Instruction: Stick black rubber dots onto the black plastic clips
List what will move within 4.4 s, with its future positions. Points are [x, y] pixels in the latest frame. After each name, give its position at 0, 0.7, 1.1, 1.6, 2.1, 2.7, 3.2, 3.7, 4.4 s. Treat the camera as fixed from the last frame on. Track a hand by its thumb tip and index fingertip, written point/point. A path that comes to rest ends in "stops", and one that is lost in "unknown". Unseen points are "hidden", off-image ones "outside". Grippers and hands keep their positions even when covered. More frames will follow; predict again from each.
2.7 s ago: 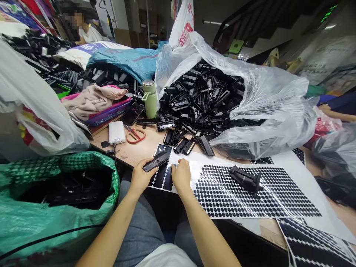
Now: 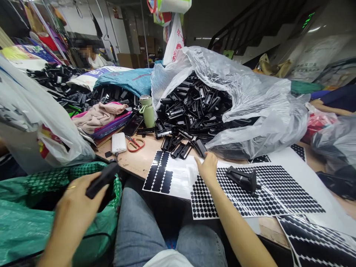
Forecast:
black plastic clip: [201, 149] [179, 165] [159, 164] [180, 168] [191, 173] [168, 160] [158, 167] [169, 167] [193, 170]
sheet of oblong black rubber pads: [168, 175] [168, 175] [168, 175] [168, 175] [168, 175] [168, 175] [167, 174] [176, 167] [176, 167]
left hand: [110, 183]/[105, 172] [181, 170]/[181, 159] [154, 162]/[155, 160] [173, 165]/[176, 164] [186, 169]/[190, 169] [160, 160]/[163, 157] [151, 166]/[154, 164] [163, 164]/[166, 163] [183, 166]/[185, 166]
right hand: [196, 157]/[203, 153] [188, 166]/[182, 160] [195, 169]/[194, 171] [199, 179]/[199, 182] [198, 171]/[198, 175] [178, 174]/[179, 172] [172, 171]/[170, 171] [183, 164]/[188, 162] [204, 170]/[211, 169]

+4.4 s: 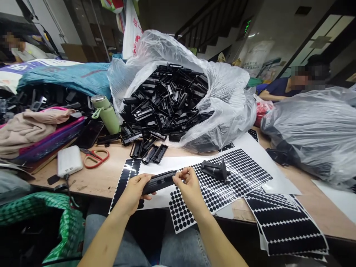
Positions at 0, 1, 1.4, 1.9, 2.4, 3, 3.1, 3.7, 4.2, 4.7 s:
black plastic clip: [159, 182] [165, 184] [167, 184] [175, 185] [165, 183] [145, 178] [143, 179] [144, 178] [160, 174] [141, 188]
left hand: [152, 176]/[155, 176] [158, 178]/[161, 178] [160, 179]/[163, 177] [169, 188]/[173, 183] [160, 180]/[158, 174] [142, 178]/[140, 173] [140, 178]/[138, 173] [142, 177]/[139, 172] [159, 172]/[156, 167] [142, 192]/[138, 183]
right hand: [175, 176]/[182, 173] [182, 176]/[186, 178] [183, 175]/[190, 175] [188, 168]/[182, 174] [171, 178]/[175, 171] [175, 158]/[179, 159] [172, 163]/[177, 165] [179, 145]/[181, 137] [292, 127]/[300, 122] [170, 178]/[169, 180]

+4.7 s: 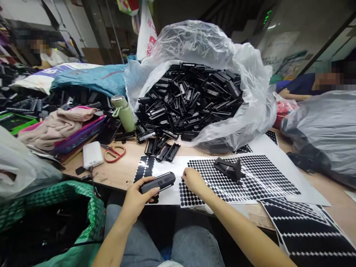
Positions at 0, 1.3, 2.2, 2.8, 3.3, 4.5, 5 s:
black plastic clip: [158, 182] [153, 187] [136, 179] [135, 180] [136, 180] [153, 186] [141, 194]
sheet of oblong black rubber pads: [157, 177] [157, 177] [154, 180] [154, 181] [153, 182] [148, 182] [148, 182]
left hand: [159, 186]/[154, 177] [158, 191]/[155, 180] [136, 182]/[133, 175] [137, 183]/[134, 176] [137, 184]/[134, 176] [153, 192]/[149, 180] [137, 201]/[134, 190]
right hand: [184, 175]/[183, 177] [163, 181]/[163, 185] [159, 182]/[158, 180] [158, 185]/[159, 184] [156, 183]/[154, 185] [170, 176]/[171, 179] [164, 180]/[174, 175]

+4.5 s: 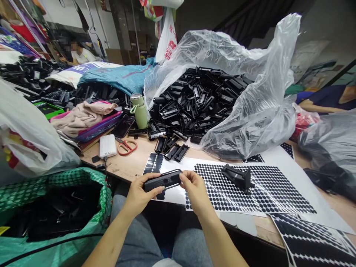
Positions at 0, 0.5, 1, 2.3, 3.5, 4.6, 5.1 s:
black plastic clip: [164, 181] [153, 186] hidden hidden hidden hidden hidden
black plastic clip: [181, 153] [181, 153] [181, 153] [188, 159] [170, 173] [153, 170] [153, 171]
sheet of oblong black rubber pads: [162, 172] [162, 172] [162, 172] [162, 172] [162, 172] [163, 177] [164, 179]
left hand: [163, 186]/[160, 175] [149, 192]/[146, 181] [167, 164]/[165, 158] [183, 166]/[185, 158] [174, 178]/[171, 169] [154, 173]/[151, 168] [154, 172]/[151, 166]
right hand: [181, 174]/[181, 177] [175, 176]/[184, 173] [179, 189]/[182, 190] [199, 168]/[199, 171] [179, 170]/[179, 175] [167, 182]/[170, 179] [172, 177]/[171, 179]

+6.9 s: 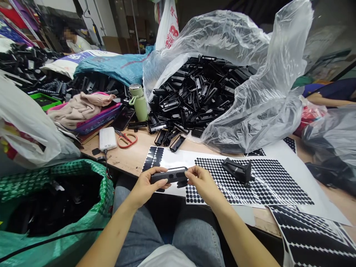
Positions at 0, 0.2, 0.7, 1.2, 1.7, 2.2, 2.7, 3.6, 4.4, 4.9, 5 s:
black plastic clip: [177, 143] [177, 143] [177, 143] [177, 143] [177, 143] [177, 143] [177, 143] [179, 166] [185, 169] stops
small strip of black rubber pads: [182, 184] [182, 185] [182, 184] [183, 185] [184, 186] [184, 181] [165, 191] [181, 179] [180, 181] stops
left hand: [167, 179]/[166, 170] [167, 180]/[166, 171] [167, 179]/[166, 171] [169, 181]/[168, 172] [169, 182]/[168, 173] [170, 178]/[167, 171] [73, 188]/[58, 174] [175, 161]/[174, 164] [182, 164]/[179, 168] stops
right hand: [186, 171]/[187, 176] [186, 171]/[186, 176] [187, 172]/[188, 177] [188, 172]/[188, 177] [188, 172]/[189, 178] [188, 171]/[189, 178] [169, 188]/[170, 191] [185, 168]/[185, 174] [185, 171]/[184, 178] stops

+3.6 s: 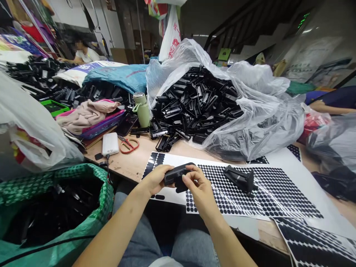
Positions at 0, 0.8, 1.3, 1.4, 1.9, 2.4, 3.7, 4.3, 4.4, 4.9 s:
black plastic clip: [179, 174] [186, 177] [185, 180] [185, 179] [174, 179] [173, 180] [161, 173] hidden hidden hidden
small strip of black rubber pads: [181, 186] [181, 188] [182, 190] [182, 190] [162, 193] [161, 194] [156, 199] [172, 202] [180, 200] [189, 171]
left hand: [175, 167]/[175, 171] [183, 171]/[180, 175] [184, 172]/[182, 178] [184, 173]/[182, 178] [171, 175]/[171, 179] [168, 174]/[172, 177] [161, 177]/[151, 181] [169, 148]/[166, 145] [166, 147]/[164, 144] [160, 143]/[165, 149]
right hand: [185, 175]/[185, 181] [186, 179]/[184, 185] [187, 179]/[186, 186] [187, 180]/[186, 186] [198, 173]/[197, 176] [194, 172]/[194, 177] [164, 194]/[163, 199] [178, 198]/[179, 204] [186, 195]/[188, 203] [194, 168]/[194, 169]

